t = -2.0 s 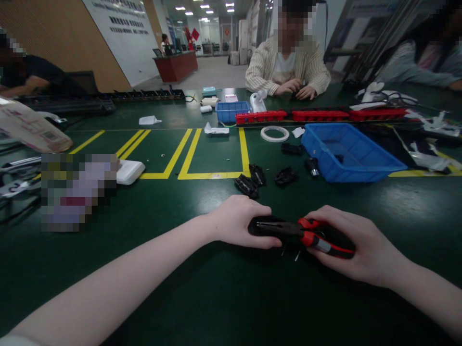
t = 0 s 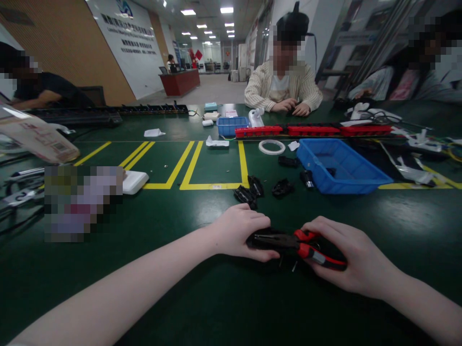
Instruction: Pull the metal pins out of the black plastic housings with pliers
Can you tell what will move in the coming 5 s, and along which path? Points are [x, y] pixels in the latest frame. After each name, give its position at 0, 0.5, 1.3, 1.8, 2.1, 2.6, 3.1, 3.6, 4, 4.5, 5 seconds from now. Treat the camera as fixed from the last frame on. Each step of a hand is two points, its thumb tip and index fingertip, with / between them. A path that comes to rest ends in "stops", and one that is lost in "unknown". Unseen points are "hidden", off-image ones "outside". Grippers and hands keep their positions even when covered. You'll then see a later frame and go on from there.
black plastic housing: [262, 239] [264, 235] [263, 227] [264, 222] [264, 224] [264, 232] stops
left hand: [278, 261]/[260, 239] [275, 253]/[261, 234] [280, 245]/[260, 232] [276, 237]/[260, 225] [276, 241]/[260, 228] [279, 251]/[259, 237] [279, 252]/[260, 237] [276, 244]/[259, 230] [279, 251]/[257, 236] [274, 246]/[263, 227] [280, 250]/[259, 233]

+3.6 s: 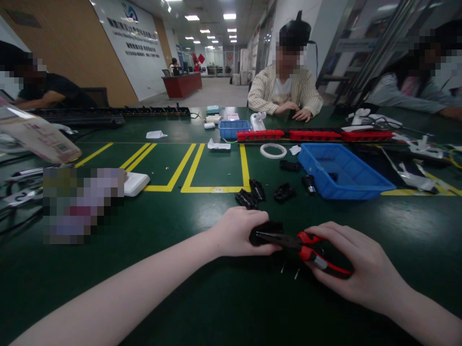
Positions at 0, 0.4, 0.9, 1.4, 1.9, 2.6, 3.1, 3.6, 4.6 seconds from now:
left hand: [278, 251]/[261, 236] [281, 257]/[258, 242] [276, 252]/[265, 232] [282, 256]/[261, 238] [283, 258]/[268, 239] [282, 256]/[273, 232] [278, 246]/[280, 212] [281, 254]/[286, 223] [282, 255]/[287, 225]
right hand: [313, 259]/[305, 233] [314, 263]/[306, 235] [311, 263]/[303, 238] [311, 260]/[303, 237] [311, 259]/[302, 239] [310, 262]/[302, 239] [311, 265]/[306, 240] [310, 268]/[305, 243] [313, 265]/[309, 244]

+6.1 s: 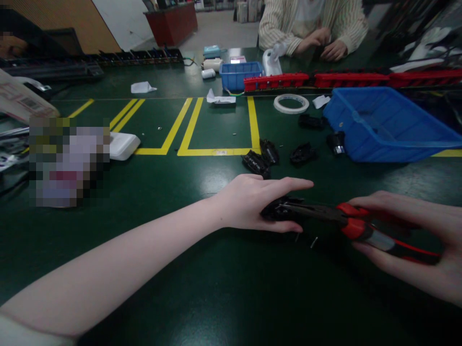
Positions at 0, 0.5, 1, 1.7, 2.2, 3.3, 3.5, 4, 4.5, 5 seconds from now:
red and black needle-nose pliers: [352, 221] [348, 223] [337, 224] [325, 225] [351, 204] [331, 178] [309, 174] [311, 189] [312, 191] [312, 193]
left hand: [301, 234]/[310, 187] [299, 233]/[305, 193] [297, 234]/[302, 200] [275, 213]/[274, 213] [270, 210]/[268, 210] [279, 228]/[278, 194] [280, 235]/[275, 194] [277, 226]/[271, 200] stops
right hand: [353, 241]/[348, 214] [352, 242]/[346, 210] [344, 243]/[337, 211] [335, 243]/[328, 212] [350, 220]/[348, 192] [326, 189]/[312, 170] [309, 182]/[297, 169] [308, 192]/[306, 179] [314, 184]/[307, 182] [313, 184]/[307, 184]

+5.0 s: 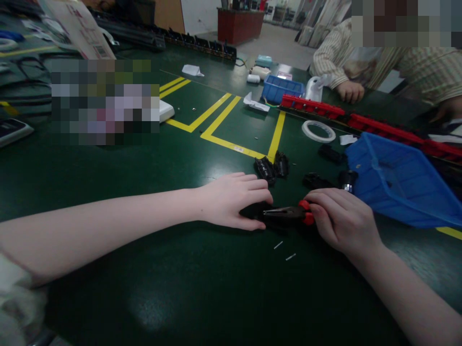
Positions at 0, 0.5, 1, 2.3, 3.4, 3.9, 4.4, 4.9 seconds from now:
left hand: [264, 229]/[268, 207] [268, 241]/[264, 209] [269, 236]/[248, 213] [270, 239]/[247, 211] [276, 228]/[259, 206] [271, 224]/[267, 202] [276, 238]/[280, 205] [283, 218]/[285, 212]
right hand: [310, 205]/[305, 204] [307, 204]/[300, 203] [308, 204]/[299, 203] [289, 222]/[290, 206] [296, 212]/[298, 210] [295, 212]/[299, 212] [298, 211]/[301, 212] [300, 209]/[304, 208]

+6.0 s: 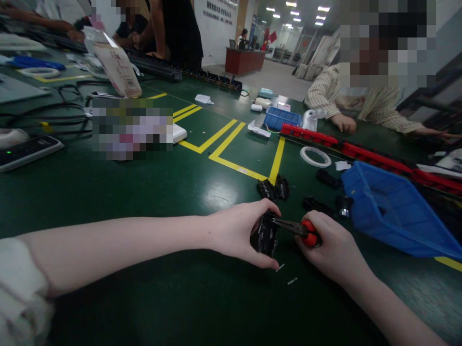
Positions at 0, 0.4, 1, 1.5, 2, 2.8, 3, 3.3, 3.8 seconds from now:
left hand: [277, 273]/[280, 218] [280, 274]/[279, 214] [281, 288]/[274, 230] [282, 281]/[275, 230] [271, 272]/[277, 219] [293, 268]/[269, 237] [293, 268]/[270, 237] [290, 270]/[268, 235] [278, 274]/[285, 221]

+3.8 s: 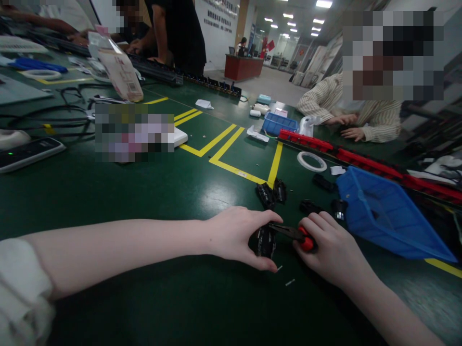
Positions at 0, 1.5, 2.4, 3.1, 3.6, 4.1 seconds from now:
black plastic housing: [265, 242] [265, 243] [264, 240] [262, 238] [268, 244] [254, 226]
left hand: [276, 275]/[283, 224] [282, 279]/[271, 240] [270, 269]/[283, 221] [271, 269]/[286, 221] [280, 281]/[280, 229] [265, 253]/[267, 215]
right hand: [297, 236]/[302, 239] [296, 236]/[301, 236] [298, 239]/[303, 240] [298, 238]/[303, 239] [295, 237]/[298, 230] [299, 241]/[304, 222]

